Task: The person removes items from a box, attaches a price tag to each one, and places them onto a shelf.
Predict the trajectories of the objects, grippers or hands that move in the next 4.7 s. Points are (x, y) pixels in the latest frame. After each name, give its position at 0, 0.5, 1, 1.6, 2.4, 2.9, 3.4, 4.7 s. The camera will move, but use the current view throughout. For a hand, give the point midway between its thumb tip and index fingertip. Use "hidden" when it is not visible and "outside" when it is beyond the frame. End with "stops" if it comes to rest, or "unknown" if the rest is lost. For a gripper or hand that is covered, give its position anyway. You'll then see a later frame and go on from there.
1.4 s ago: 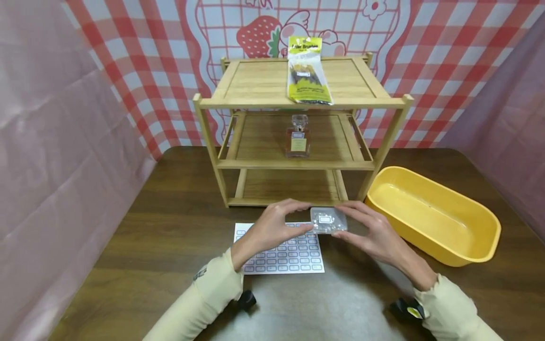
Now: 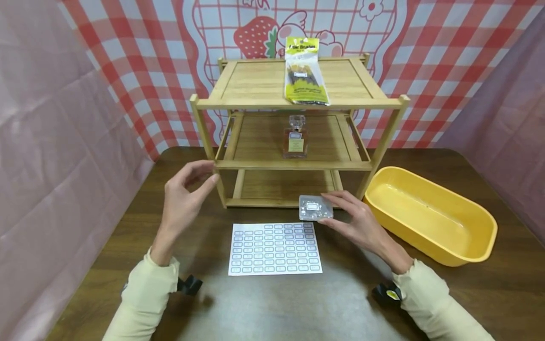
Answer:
small clear plastic box with a price tag: (315, 208) (314, 207) (312, 207) (309, 205) (300, 197) (296, 193) (295, 192) (293, 188)
left hand: (221, 170) (211, 162) (217, 159) stops
right hand: (327, 209) (325, 207) (324, 207) (321, 206) (312, 197) (307, 194) (305, 190) (302, 186)

